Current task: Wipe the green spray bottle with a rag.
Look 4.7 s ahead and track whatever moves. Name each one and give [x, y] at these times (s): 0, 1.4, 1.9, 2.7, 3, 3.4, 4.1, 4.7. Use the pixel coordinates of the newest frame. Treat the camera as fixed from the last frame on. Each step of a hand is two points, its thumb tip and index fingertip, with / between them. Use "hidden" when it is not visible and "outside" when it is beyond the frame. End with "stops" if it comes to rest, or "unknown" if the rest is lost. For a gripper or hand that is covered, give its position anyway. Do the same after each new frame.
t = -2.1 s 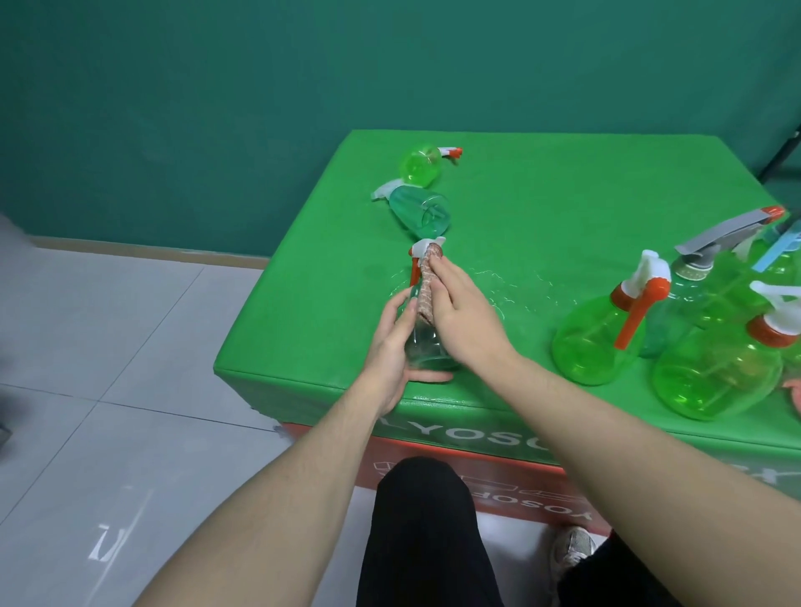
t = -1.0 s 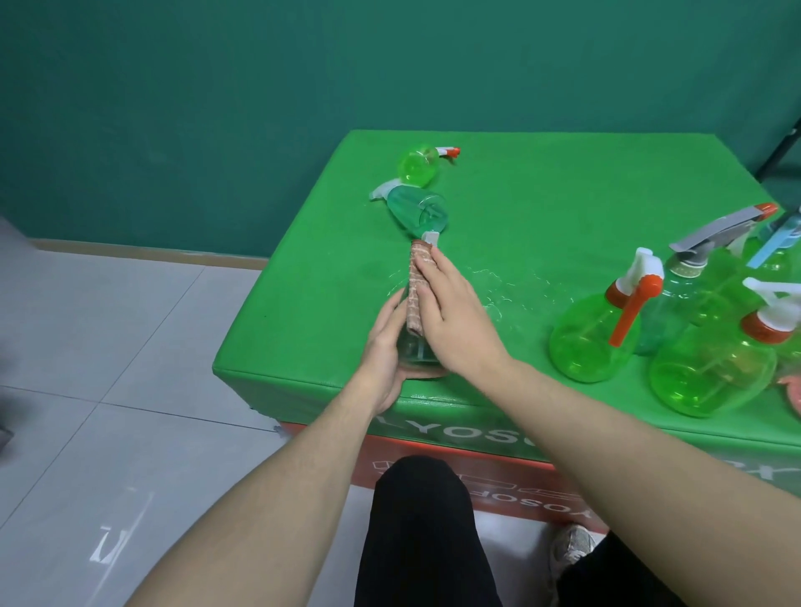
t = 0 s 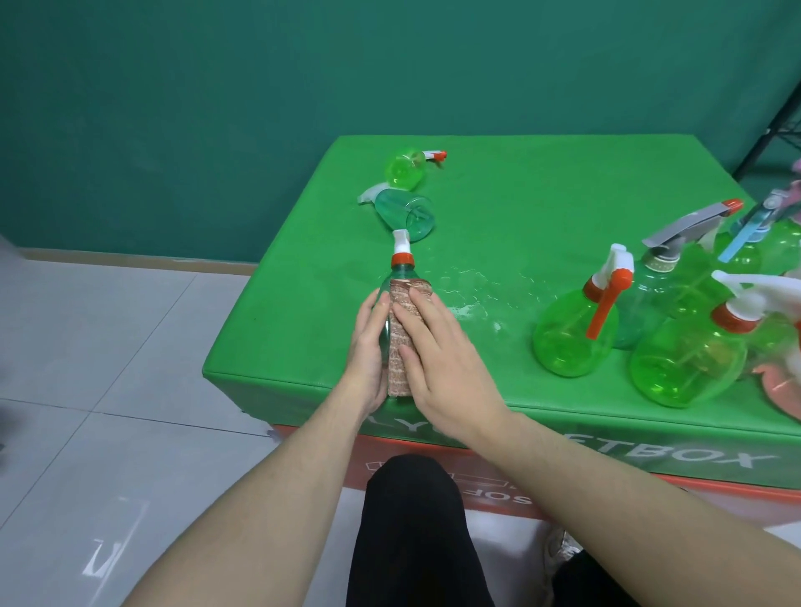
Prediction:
brown striped rag: [402, 333] [421, 345] [411, 289] [416, 345] [413, 328] [412, 287] [419, 348] [408, 294]
left hand: [394, 300]/[396, 295] [413, 305]/[395, 287] [408, 307]/[401, 289] [410, 299]/[396, 287] [409, 306]/[403, 290] stops
right hand: [405, 343]/[399, 304] [421, 360]/[413, 324] [416, 277]/[411, 251] [417, 351]/[417, 306] [418, 324]/[416, 286] [416, 275]/[413, 249] [418, 356]/[413, 316] [414, 282]/[408, 252]

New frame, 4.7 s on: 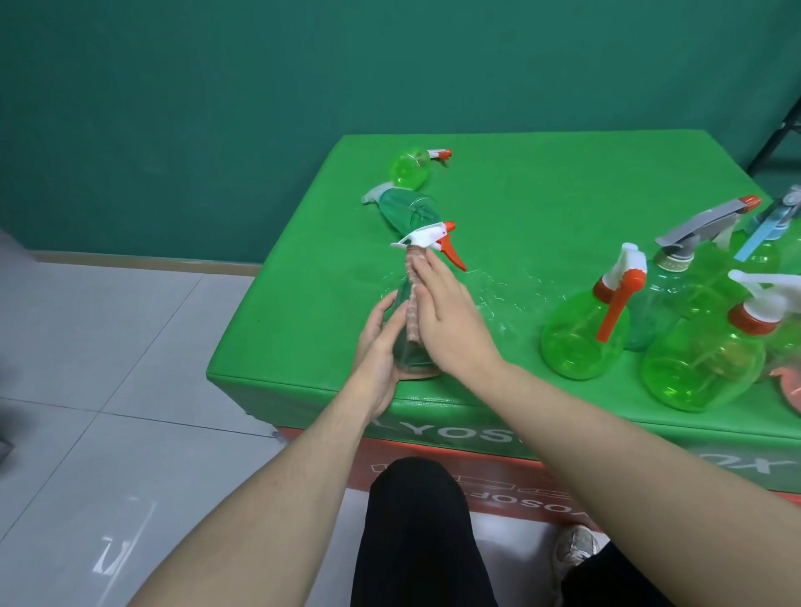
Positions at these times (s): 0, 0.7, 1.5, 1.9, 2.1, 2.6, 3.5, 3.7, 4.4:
teal spray bottle with white and orange trigger: [413, 317] [411, 317] [414, 317] [408, 317] [402, 311] [440, 332] [445, 338] [452, 328] [453, 330]
brown striped rag: [413, 295] [418, 339] [417, 292] [419, 327] [416, 347] [448, 315] [459, 380] [466, 353] [467, 364]
left hand: [411, 306]/[405, 292] [416, 301]/[407, 283] [402, 305]/[399, 286] [421, 306]/[410, 287] [418, 304]/[401, 287] [462, 317]/[437, 290] [447, 321]/[446, 305] [461, 318]/[448, 295] [471, 317]/[445, 296]
right hand: [419, 283]/[413, 252] [420, 343]/[415, 306] [422, 278]/[414, 251] [425, 318]/[419, 284] [419, 342]/[414, 299] [458, 301]/[439, 268] [469, 374]/[454, 327] [477, 337]/[461, 298] [479, 347]/[465, 304]

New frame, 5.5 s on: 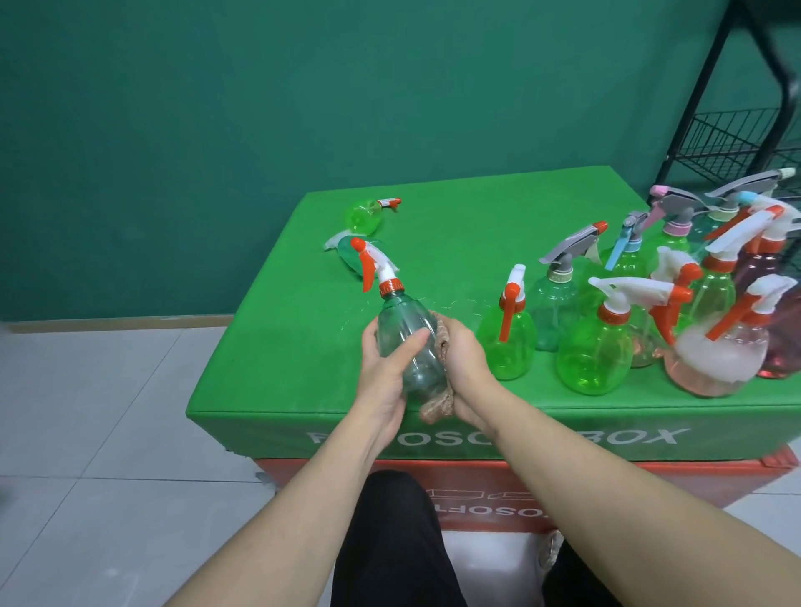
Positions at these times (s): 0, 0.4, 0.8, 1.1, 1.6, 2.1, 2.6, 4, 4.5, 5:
teal spray bottle with white and orange trigger: [405, 330] [410, 334] [417, 333] [433, 344] [471, 343] [478, 341] stops
teal spray bottle with translucent white trigger: [353, 252] [353, 252] [353, 252] [353, 252] [353, 252] [353, 252] [353, 252] [346, 264] [325, 307] [315, 326]
brown striped rag: [441, 375] [441, 396] [453, 407] [490, 430] [526, 440] [524, 444] [441, 437] [379, 332] [380, 349] [386, 362]
left hand: [432, 336]/[401, 314] [430, 336]/[390, 310] [446, 350]/[401, 311] [464, 363]/[417, 320] [504, 375]/[454, 320] [514, 376]/[454, 312] [415, 365]/[400, 339] [373, 256]/[356, 259] [339, 311]/[310, 270] [326, 344]/[300, 306]
right hand: [434, 319]/[408, 327] [446, 342]/[410, 349] [463, 341]/[431, 364] [481, 367]/[477, 397] [518, 383]/[512, 401] [513, 387]/[506, 403] [433, 384]/[425, 401] [387, 298]/[384, 306] [386, 313]/[376, 322] [398, 325]/[380, 337]

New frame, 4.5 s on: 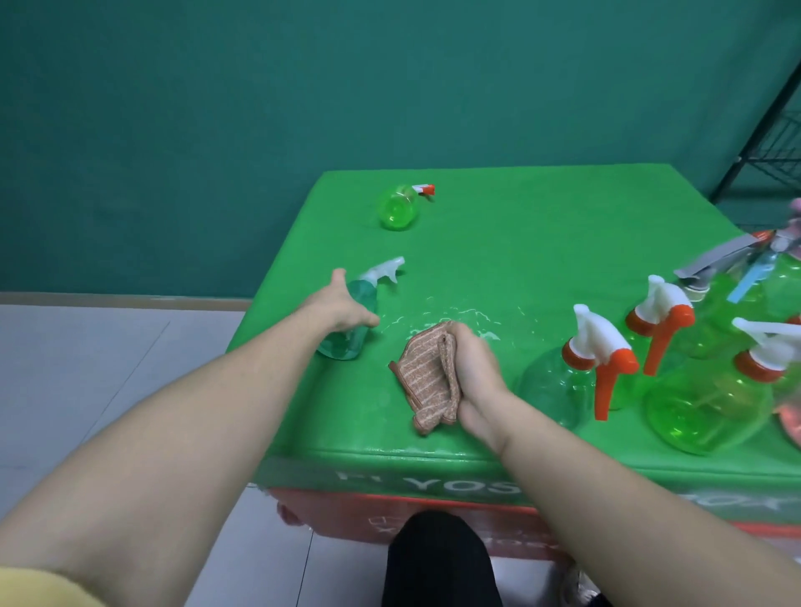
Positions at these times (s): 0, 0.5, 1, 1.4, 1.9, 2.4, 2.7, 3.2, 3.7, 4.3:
teal spray bottle with translucent white trigger: [353, 313] [346, 343] [381, 376] [378, 378] [383, 362] [376, 364] [379, 360] [372, 351] [356, 372] [356, 375]
brown striped rag: [429, 375] [441, 397] [446, 397] [434, 371] [445, 360] [442, 356] [434, 349] [437, 373] [442, 333] [396, 328]
left hand: [375, 322]/[340, 268] [366, 369]/[331, 317] [392, 414]/[378, 339] [394, 410]/[387, 338] [396, 395]/[387, 326] [394, 396]/[377, 325] [393, 391]/[377, 323] [400, 372]/[362, 314] [374, 395]/[350, 326] [378, 396]/[353, 336]
right hand: [439, 332]/[423, 341] [458, 352]/[434, 364] [468, 342]/[436, 349] [448, 322]/[411, 331] [471, 315]/[423, 315] [464, 306]/[420, 310] [456, 304]/[420, 307] [466, 327]/[425, 334] [456, 289]/[426, 315] [410, 326]/[399, 311]

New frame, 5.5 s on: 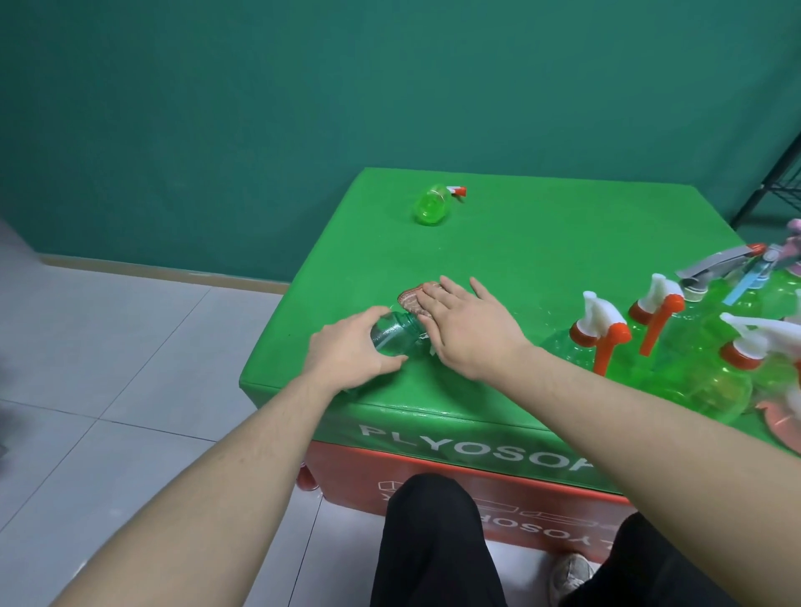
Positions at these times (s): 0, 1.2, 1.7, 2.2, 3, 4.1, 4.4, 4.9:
teal spray bottle with translucent white trigger: [394, 335] [393, 333] [374, 320] [381, 319] [368, 318] [414, 344] stops
brown striped rag: [416, 300] [455, 310] [432, 328] [431, 311] [438, 336] [436, 321] [428, 312] [418, 284]
left hand: [410, 350]/[388, 301] [408, 347]/[385, 299] [398, 328]/[361, 294] [399, 332]/[362, 298] [391, 319]/[351, 295] [431, 314]/[433, 317] [418, 310]/[433, 323] [412, 311]/[434, 329]
right hand: [422, 312]/[419, 285] [423, 353]/[428, 337] [421, 361]/[419, 349] [453, 277]/[423, 284] [460, 304]/[436, 311] [444, 275]/[422, 294] [432, 281]/[420, 294] [413, 297]/[403, 285]

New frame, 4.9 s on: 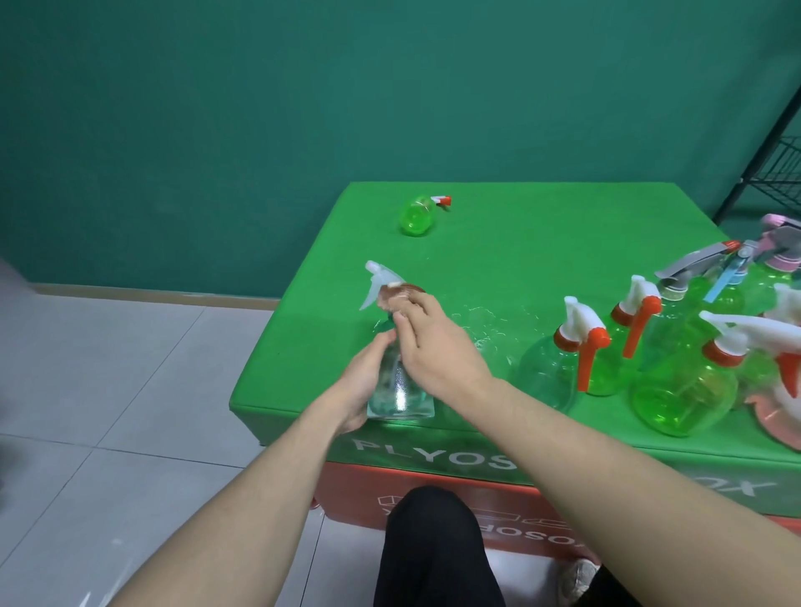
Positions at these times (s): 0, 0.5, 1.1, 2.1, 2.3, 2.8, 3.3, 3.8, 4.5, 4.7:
teal spray bottle with translucent white trigger: [399, 360] [397, 350] [385, 334] [387, 342] [389, 342] [392, 344] [382, 343] [379, 341] [379, 348] [382, 349]
brown striped rag: [400, 299] [437, 343] [424, 312] [375, 298] [378, 297] [380, 297] [379, 334] [378, 338] [383, 336] [384, 341]
left hand: [397, 326]/[421, 342] [387, 334]/[413, 348] [376, 333]/[395, 340] [385, 345]/[389, 327] [388, 347]/[390, 325] [379, 335]/[393, 328] [375, 354]/[398, 352] [372, 342]/[389, 340] [383, 346]/[378, 330] [378, 338]/[381, 329]
right hand: [396, 313]/[387, 300] [455, 304]/[433, 304] [445, 272]/[423, 269] [385, 314]/[382, 291] [387, 309]/[381, 284] [385, 309]/[378, 289] [382, 383]/[361, 362] [380, 381]/[366, 356] [383, 333]/[372, 309] [387, 359]/[372, 334]

